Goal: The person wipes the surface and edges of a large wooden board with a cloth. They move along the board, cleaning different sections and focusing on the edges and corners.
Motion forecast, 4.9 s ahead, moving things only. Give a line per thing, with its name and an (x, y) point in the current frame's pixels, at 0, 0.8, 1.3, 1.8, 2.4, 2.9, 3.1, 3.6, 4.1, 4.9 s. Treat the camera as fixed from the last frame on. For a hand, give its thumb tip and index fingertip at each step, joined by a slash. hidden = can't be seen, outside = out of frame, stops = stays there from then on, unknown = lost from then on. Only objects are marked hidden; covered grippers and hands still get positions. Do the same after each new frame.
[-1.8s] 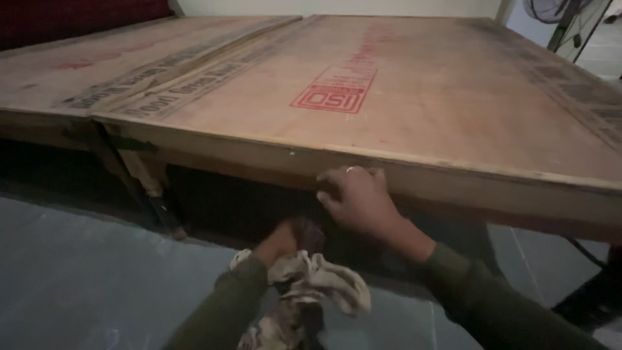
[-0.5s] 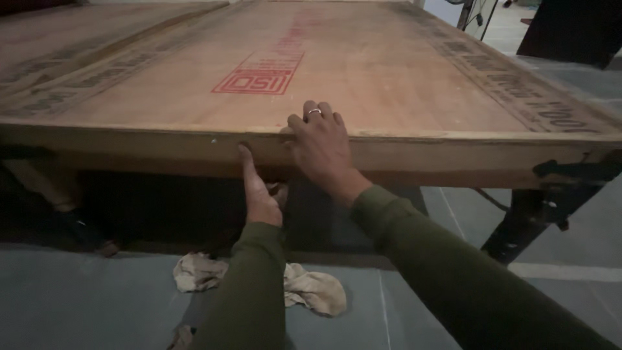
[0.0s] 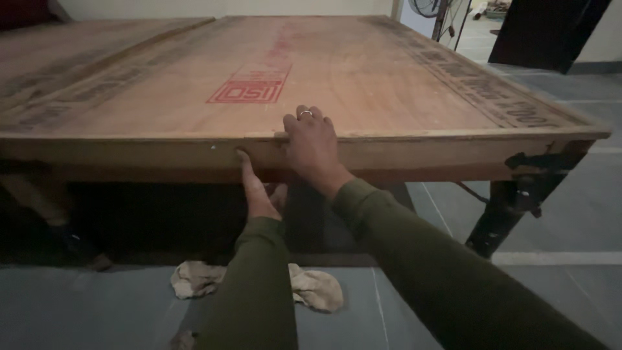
plywood cot with red stamp: (287, 76) (269, 77) (266, 80) (281, 81) (313, 80) (324, 82) (318, 85) (341, 70) (383, 47) (386, 49)
left hand: (241, 151)/(258, 163) (220, 158)/(244, 149) (208, 160)/(228, 144) (231, 165)/(247, 151) (276, 163)/(290, 147) (244, 189)/(264, 177) (206, 189)/(224, 184) (451, 191)/(440, 189) (450, 138)/(431, 108) (439, 140)/(423, 116)
right hand: (286, 144)/(290, 129) (298, 118)/(313, 126) (364, 117)/(376, 125) (394, 115)/(403, 124) (440, 107)/(448, 116) (389, 110)/(398, 119) (386, 107)/(392, 115) (532, 86)/(537, 80) (572, 95)/(591, 99) (615, 108)/outside

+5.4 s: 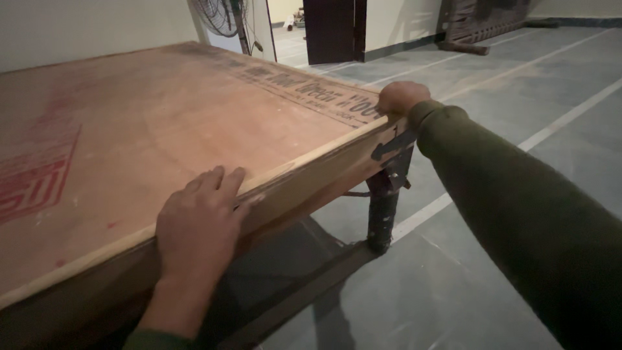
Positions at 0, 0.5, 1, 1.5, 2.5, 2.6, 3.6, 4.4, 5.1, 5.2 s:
beige cloth rag: hidden hidden hidden hidden outside outside (59, 277) (234, 186) (37, 317) (60, 312)
plywood cot with red stamp: (102, 131) (88, 136) (85, 156) (92, 163) stops
left hand: (256, 199)/(238, 171) (258, 204)/(236, 176) (249, 219)/(219, 187) (164, 271)/(146, 225) (73, 172)/(65, 169) (36, 107)/(9, 85) (12, 253)/outside (166, 196)/(173, 162) (105, 316)/(25, 188) (139, 307)/(58, 179)
right hand: (382, 110)/(386, 105) (388, 115)/(383, 108) (387, 105)/(397, 94) outside outside (144, 147)/(147, 149) (7, 236)/outside (221, 152)/(218, 109) (58, 301)/(31, 228) (103, 288)/(57, 224)

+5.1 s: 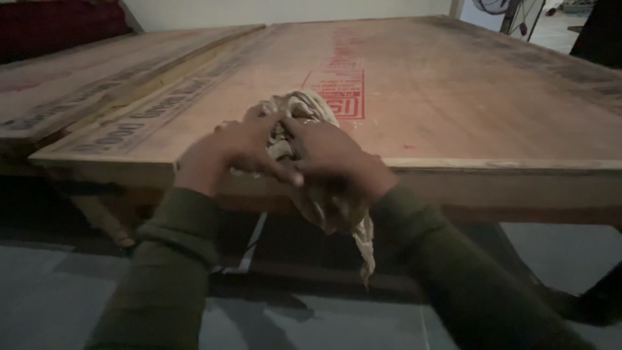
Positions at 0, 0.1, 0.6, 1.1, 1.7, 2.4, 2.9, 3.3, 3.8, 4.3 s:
beige cloth rag: (296, 146) (304, 147) (384, 148) (286, 161) (302, 153) (383, 109) (281, 118) (360, 111) (446, 109) (334, 116)
left hand: (298, 181)/(290, 101) (311, 190)/(304, 101) (388, 177)/(375, 117) (280, 181)/(266, 120) (303, 171)/(295, 115) (307, 116)/(296, 95) (271, 105)/(253, 97) (343, 118)/(334, 98) (350, 116)/(334, 116) (339, 137)/(322, 85)
right hand: (283, 163)/(285, 122) (303, 166)/(296, 124) (391, 171)/(375, 128) (297, 172)/(286, 132) (309, 159)/(296, 139) (402, 116)/(404, 85) (288, 124)/(282, 100) (384, 109)/(381, 88) (457, 111)/(475, 91) (336, 125)/(335, 103)

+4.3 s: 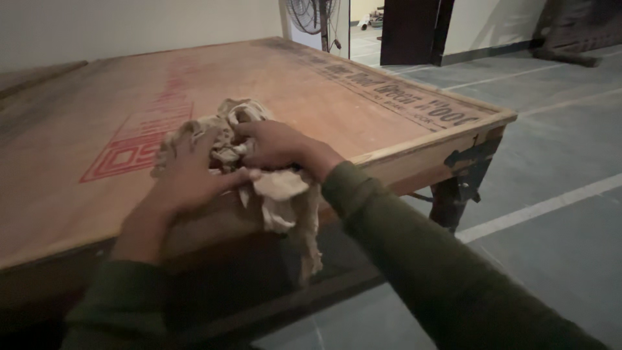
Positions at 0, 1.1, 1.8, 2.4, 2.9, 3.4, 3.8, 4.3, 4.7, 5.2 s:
beige cloth rag: (243, 156) (69, 179) (137, 155) outside (52, 179) (181, 155) (165, 139) (262, 108) (196, 129) (338, 100)
left hand: (254, 177)/(217, 121) (63, 203)/outside (180, 179)/(158, 155) outside (74, 199)/(24, 168) (187, 175)/(165, 142) (164, 130)/(139, 122) (173, 151)/(157, 143) (176, 162)/(169, 157) (322, 173)/(307, 150)
right hand: (246, 163)/(236, 138) (163, 195)/(148, 158) (153, 144)/(164, 152) (134, 186)/(141, 163) (137, 190)/(135, 150) (184, 205)/(161, 124) (174, 159)/(173, 119) (265, 124)/(271, 87) (217, 150)/(220, 113) (353, 126)/(358, 77)

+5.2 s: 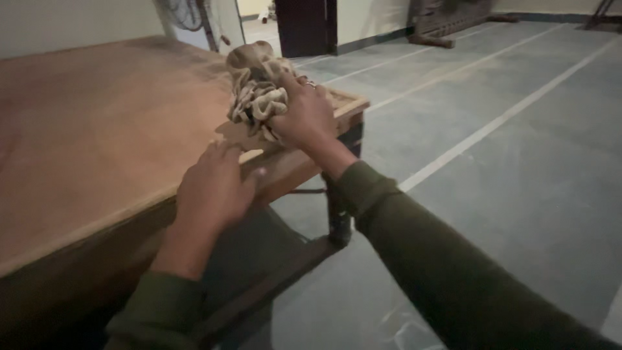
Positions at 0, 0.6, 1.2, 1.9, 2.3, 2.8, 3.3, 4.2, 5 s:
beige cloth rag: (260, 92) (403, 72) (334, 135) (343, 162) (322, 163) (306, 169) (316, 179) (272, 108) (274, 125)
left hand: (257, 173)/(236, 151) (343, 147)/(341, 123) (319, 130)/(313, 108) (301, 138)/(298, 115) (313, 192)/(305, 188) (302, 177)/(280, 186) (313, 189)/(300, 195) (278, 146)/(254, 109) (234, 142)/(232, 124)
right hand: (281, 118)/(278, 65) (380, 83)/(410, 74) (331, 138)/(347, 124) (302, 182)/(331, 163) (305, 190)/(336, 169) (301, 182)/(321, 150) (316, 188)/(331, 165) (283, 109)/(291, 92) (242, 137)/(241, 107)

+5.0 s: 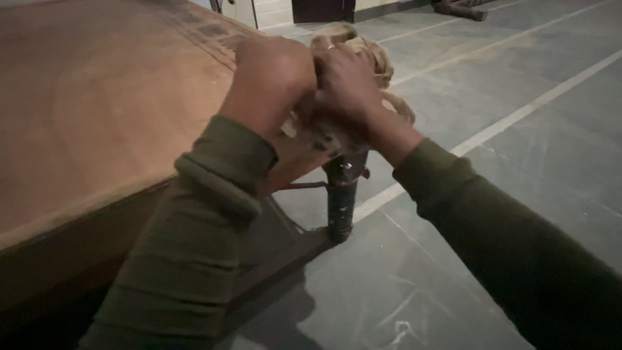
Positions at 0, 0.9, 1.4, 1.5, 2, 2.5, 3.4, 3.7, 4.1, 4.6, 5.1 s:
beige cloth rag: (350, 83) (322, 117) (336, 91) (335, 85) (269, 82) (264, 115) (242, 92) (294, 89) (204, 125) (125, 131) (108, 132)
left hand: (303, 101)/(302, 78) (340, 117)/(321, 20) (343, 90)/(330, 36) (339, 83)/(330, 41) (259, 78)/(260, 61) (287, 107)/(265, 100) (253, 82)/(229, 83) (310, 106)/(298, 100) (201, 129)/(176, 101) (129, 134)/(85, 102) (113, 143)/(65, 114)
right hand: (308, 95)/(311, 58) (314, 75)/(325, 45) (337, 77)/(337, 48) (336, 60)/(340, 37) (304, 68)/(297, 51) (314, 59)/(308, 55) (316, 57)/(311, 47) (326, 39)/(313, 50) (250, 119)/(246, 106) (152, 156)/(158, 122) (114, 146)/(134, 127)

